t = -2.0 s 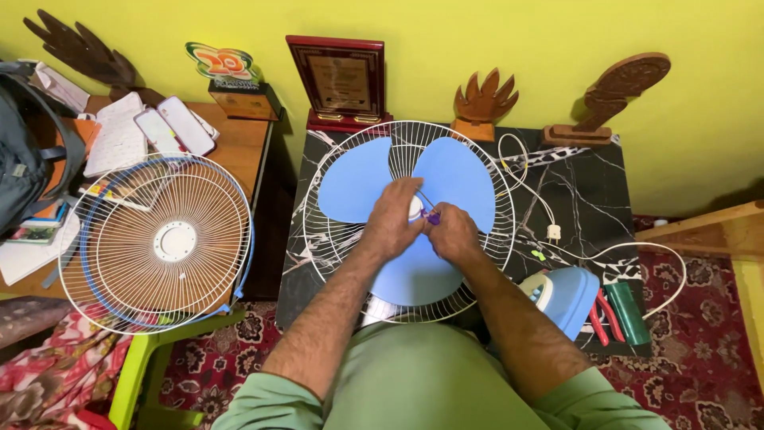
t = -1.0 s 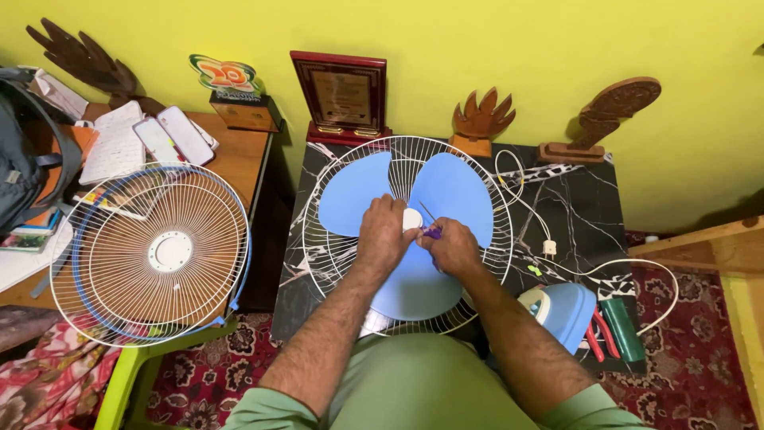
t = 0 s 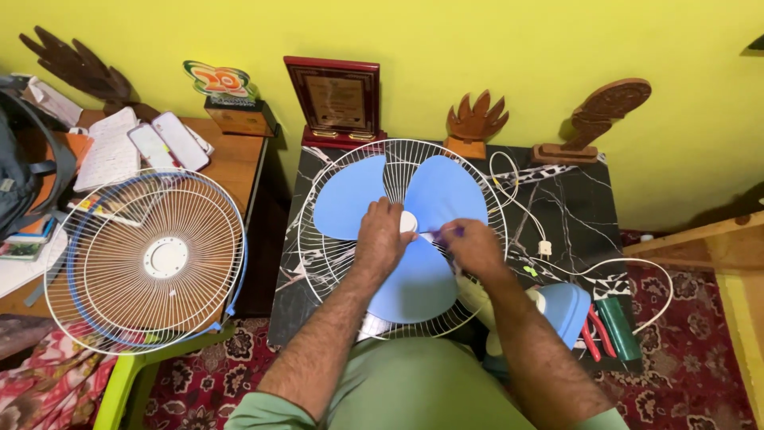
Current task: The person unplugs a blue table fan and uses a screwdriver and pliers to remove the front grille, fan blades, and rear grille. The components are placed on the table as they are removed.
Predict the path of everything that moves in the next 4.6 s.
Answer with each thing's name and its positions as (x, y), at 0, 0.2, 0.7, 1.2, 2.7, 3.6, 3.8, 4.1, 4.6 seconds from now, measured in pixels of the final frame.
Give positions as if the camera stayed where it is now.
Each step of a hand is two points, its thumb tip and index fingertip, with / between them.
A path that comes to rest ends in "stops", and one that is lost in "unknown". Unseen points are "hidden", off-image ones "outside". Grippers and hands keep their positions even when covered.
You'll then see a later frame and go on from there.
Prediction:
white round blade cap: (407, 222) (410, 227) (411, 224) (409, 222) (371, 211) (197, 268) (195, 274) (191, 283) (191, 283)
small screwdriver with purple pouch: (444, 235) (440, 242) (440, 242) (441, 242) (435, 217) (211, 274) (217, 277) (259, 262) (435, 249)
left hand: (411, 241)/(405, 213) (403, 240)/(424, 209) (408, 236)/(425, 205) (413, 241)/(408, 205) (382, 221)/(365, 202) (179, 273)/(169, 259) (177, 278)/(158, 258) (208, 248)/(203, 225) (369, 249)/(374, 210)
right hand: (445, 235)/(442, 235) (425, 253)/(435, 251) (426, 252)/(437, 254) (427, 251)/(438, 252) (429, 213)/(426, 211) (193, 270)/(210, 275) (202, 274)/(214, 276) (246, 259)/(249, 251) (423, 246)/(432, 242)

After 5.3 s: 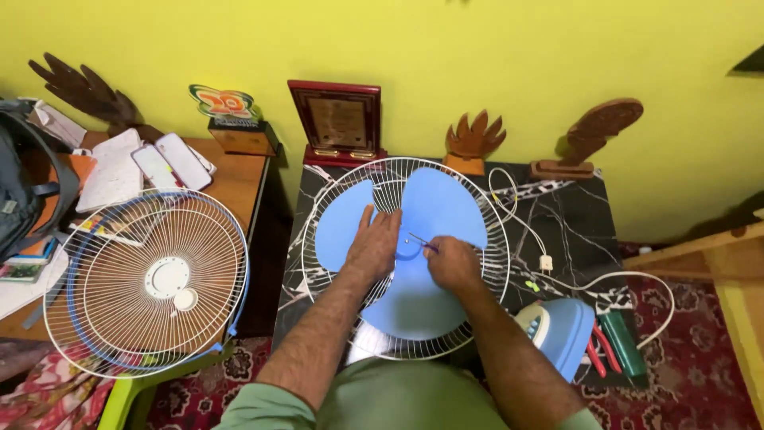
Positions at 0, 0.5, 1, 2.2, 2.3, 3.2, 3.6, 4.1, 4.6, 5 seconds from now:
small screwdriver with purple pouch: (429, 246) (429, 245) (430, 249) (411, 243) (401, 246) (524, 245) (517, 259) (504, 254) stops
left hand: (386, 258)/(398, 213) (403, 263)/(377, 212) (401, 262)/(386, 203) (363, 237)/(369, 246) (360, 247)/(370, 250) (452, 233)/(446, 217) (362, 235)/(359, 211) (355, 277)/(344, 241) (384, 271)/(383, 247) (385, 269)/(384, 243)
right hand: (424, 253)/(430, 254) (424, 243)/(429, 241) (427, 246)/(430, 247) (389, 251)/(419, 222) (381, 257)/(412, 226) (529, 236)/(526, 243) (520, 245)/(522, 250) (386, 267)/(411, 228) (379, 262)/(402, 229) (383, 264)/(401, 232)

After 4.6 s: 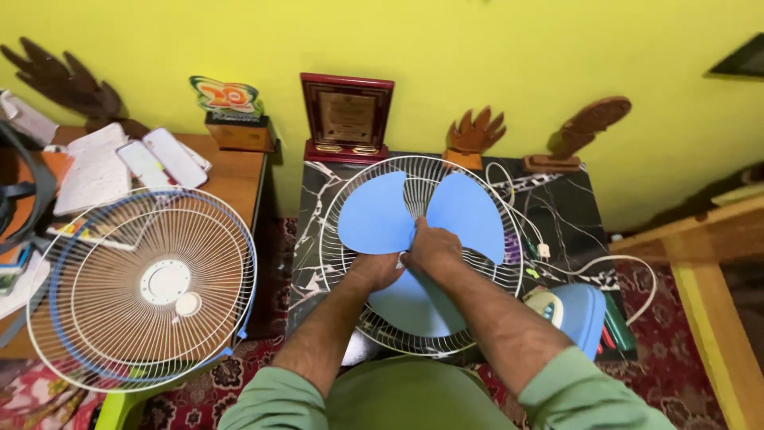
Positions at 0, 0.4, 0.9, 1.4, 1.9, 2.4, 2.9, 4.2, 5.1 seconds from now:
blue three-blade fan propeller: (420, 242) (419, 242) (420, 243) (444, 175) (423, 237) (428, 220) (410, 220) (134, 279) (166, 280)
left hand: (405, 268)/(402, 245) (406, 266)/(402, 241) (412, 248)/(410, 229) (414, 268)/(416, 222) (395, 253)/(412, 240) (404, 226)/(423, 228) (417, 247)/(416, 237) (174, 292)/(176, 287) (269, 265)/(258, 243)
right hand: (402, 259)/(422, 226) (405, 262)/(420, 230) (407, 260)/(419, 221) (424, 191)/(445, 157) (400, 254)/(434, 202) (450, 245)/(477, 205) (470, 235)/(465, 238) (204, 297)/(203, 296) (287, 272)/(281, 267)

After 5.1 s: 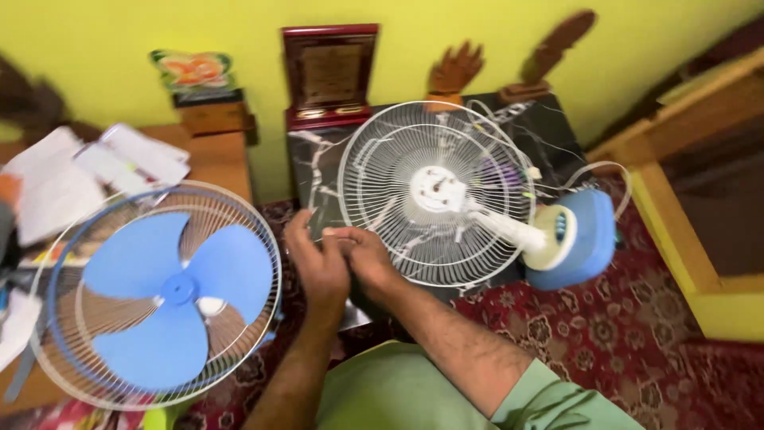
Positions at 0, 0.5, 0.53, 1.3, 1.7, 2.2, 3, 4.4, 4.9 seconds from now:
red-handled pliers: (695, 197) (695, 197) (695, 197) (640, 175) (624, 168) (589, 165) (537, 150) (528, 126) (523, 128)
left hand: (328, 233)/(309, 214) (544, 170)/(537, 157) (556, 166)/(549, 154) (597, 155)/(580, 149) (569, 159)/(563, 158) (533, 172)/(539, 177) (489, 158)/(514, 159) (473, 178)/(470, 156) (476, 176)/(473, 155)
right hand: (336, 239)/(327, 236) (536, 174)/(529, 173) (549, 169)/(542, 167) (584, 212)/(582, 188) (613, 177)/(613, 177) (598, 157)/(586, 153) (537, 172)/(546, 149) (513, 134)/(492, 120) (502, 132)/(503, 123)

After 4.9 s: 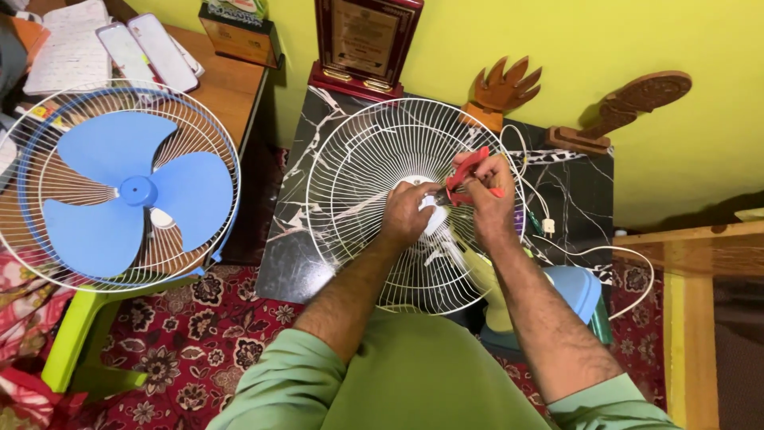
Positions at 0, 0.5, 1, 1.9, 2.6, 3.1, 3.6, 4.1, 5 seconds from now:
red-handled pliers: (463, 184) (460, 189) (458, 183) (514, 215) (487, 227) (485, 229) (483, 208) (489, 204) (489, 204)
left hand: (434, 211)/(441, 188) (437, 211)/(443, 192) (432, 210)/(438, 188) (427, 214)/(438, 194) (442, 208)/(440, 199) (427, 220)/(439, 199) (439, 208)/(425, 176) (426, 235)/(416, 199) (429, 227)/(417, 196)
right hand: (468, 178)/(471, 168) (496, 160)/(476, 158) (481, 151)/(461, 169) (583, 164)/(564, 188) (510, 161)/(497, 182) (491, 174)/(488, 178) (476, 192)/(479, 177) (432, 201)/(441, 202) (433, 215)/(439, 204)

